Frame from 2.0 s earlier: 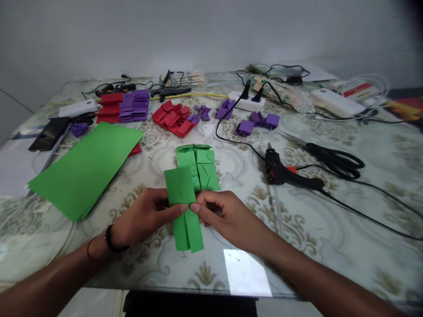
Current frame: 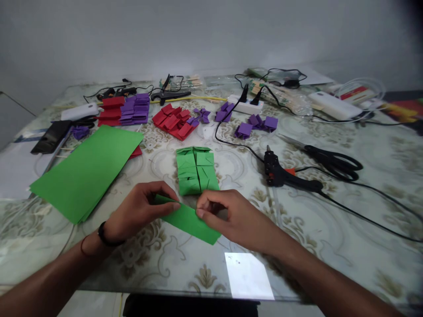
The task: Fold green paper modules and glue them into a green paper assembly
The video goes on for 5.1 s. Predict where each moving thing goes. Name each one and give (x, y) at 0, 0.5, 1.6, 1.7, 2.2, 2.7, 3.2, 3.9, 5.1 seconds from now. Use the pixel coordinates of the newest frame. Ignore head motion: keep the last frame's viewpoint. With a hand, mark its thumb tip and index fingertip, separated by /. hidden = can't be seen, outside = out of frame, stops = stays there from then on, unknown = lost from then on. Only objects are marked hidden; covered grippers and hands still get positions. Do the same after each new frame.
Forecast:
folded green paper strip: (188, 219) (190, 234) (189, 219) (186, 214) (183, 218) (188, 221) (203, 239) (193, 223) (186, 238)
left hand: (180, 204)/(176, 205) (188, 217)/(188, 222) (184, 213)/(183, 217) (177, 206)/(175, 209) (178, 213)/(179, 218) (169, 216)/(175, 218) (168, 189)/(177, 191) (191, 216)/(190, 226) (185, 207)/(183, 208)
right hand: (196, 213)/(203, 221) (196, 223)/(200, 230) (204, 215)/(205, 222) (210, 209)/(211, 216) (194, 213)/(194, 211) (203, 216)/(202, 223) (219, 229)/(218, 237) (207, 220)/(207, 224) (192, 208)/(195, 202)

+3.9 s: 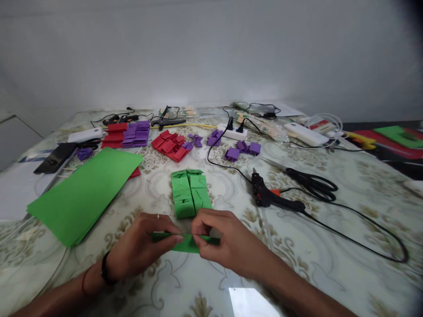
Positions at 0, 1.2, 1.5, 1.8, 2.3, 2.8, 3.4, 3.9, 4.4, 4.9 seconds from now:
folded green paper strip: (187, 244) (181, 259) (184, 269) (181, 254) (176, 252) (176, 245) (186, 221) (184, 236) (182, 249) (182, 240)
left hand: (185, 237)/(185, 247) (180, 227)/(179, 229) (173, 226)/(183, 230) (183, 234)/(181, 226) (184, 230)/(188, 235) (182, 229)/(174, 242) (163, 195)/(174, 208) (183, 227)/(175, 230) (180, 233)/(186, 234) (181, 229)/(184, 233)
right hand: (200, 241)/(200, 245) (186, 228)/(190, 222) (199, 231)/(190, 232) (186, 227)/(187, 230) (184, 231)/(189, 243) (182, 228)/(195, 243) (201, 227)/(184, 229) (187, 223)/(187, 215) (191, 228)/(187, 231) (185, 227)/(184, 230)

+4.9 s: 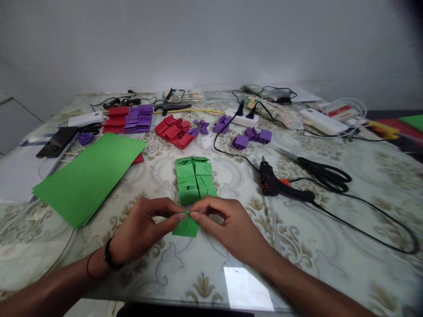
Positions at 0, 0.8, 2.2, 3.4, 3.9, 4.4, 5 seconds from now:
folded green paper strip: (187, 225) (190, 210) (179, 210) (181, 205) (180, 207) (182, 223) (181, 223)
left hand: (186, 214)/(188, 218) (186, 210)/(184, 206) (189, 213)/(189, 215) (185, 216)/(182, 201) (182, 212)/(175, 180) (188, 225)/(184, 231) (184, 214)/(186, 222)
right hand: (191, 212)/(189, 216) (196, 203)/(199, 205) (190, 227)/(186, 227) (188, 209)/(195, 225) (191, 210)/(197, 227) (189, 220)/(190, 231) (189, 216)/(201, 230)

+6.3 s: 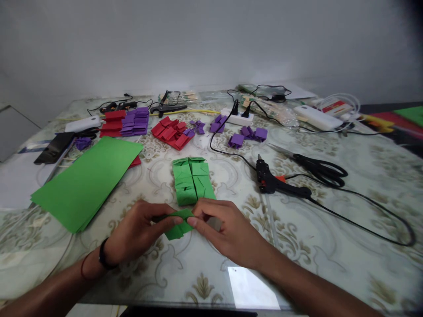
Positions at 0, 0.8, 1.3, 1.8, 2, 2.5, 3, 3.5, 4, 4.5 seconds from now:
folded green paper strip: (178, 225) (186, 213) (187, 212) (187, 209) (188, 209) (185, 207) (184, 205) (185, 199) (182, 222) (181, 225)
left hand: (182, 216)/(178, 231) (172, 201)/(179, 185) (180, 226)/(185, 197) (177, 217)/(182, 202) (174, 212)/(180, 206) (175, 218)/(176, 214) (171, 209)/(157, 213) (170, 208)/(169, 198) (170, 226)/(188, 222) (174, 229)/(188, 228)
right hand: (189, 217)/(197, 232) (204, 206)/(198, 209) (201, 208)/(192, 208) (196, 217)/(194, 208) (194, 223)/(192, 212) (197, 217)/(198, 213) (196, 214)/(203, 217) (199, 207)/(203, 208) (195, 221)/(198, 210) (199, 224)/(198, 231)

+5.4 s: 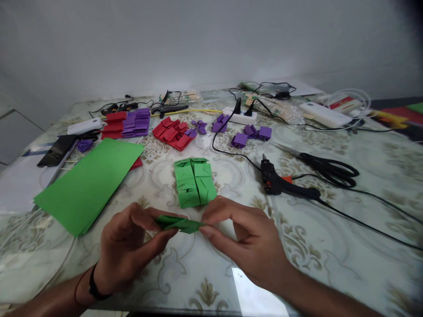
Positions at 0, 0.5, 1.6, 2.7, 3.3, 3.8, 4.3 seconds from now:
folded green paper strip: (180, 225) (180, 213) (180, 216) (187, 214) (194, 210) (195, 213) (190, 211)
left hand: (177, 230)/(158, 239) (184, 221)/(180, 197) (185, 220)/(178, 211) (187, 216)/(190, 228) (185, 215)/(186, 231) (187, 220)/(185, 236) (189, 218)/(186, 237)
right hand: (198, 226)/(202, 235) (192, 217)/(194, 229) (190, 220)/(194, 234) (186, 218)/(197, 232) (190, 214)/(195, 224) (190, 216)/(203, 230) (179, 239)/(184, 219)

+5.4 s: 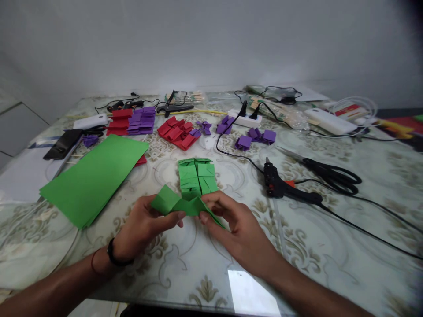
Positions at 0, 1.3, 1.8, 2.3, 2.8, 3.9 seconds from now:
folded green paper strip: (185, 205) (188, 213) (191, 216) (193, 228) (194, 226) (186, 200)
left hand: (186, 214)/(180, 223) (191, 223)/(180, 240) (198, 236)/(183, 249) (192, 234)/(203, 222) (191, 225)/(193, 227) (168, 197)/(169, 198)
right hand: (200, 216)/(197, 210) (208, 226)/(211, 220) (198, 216)/(205, 215) (204, 233)/(208, 235) (205, 226)/(204, 235) (221, 202)/(217, 195)

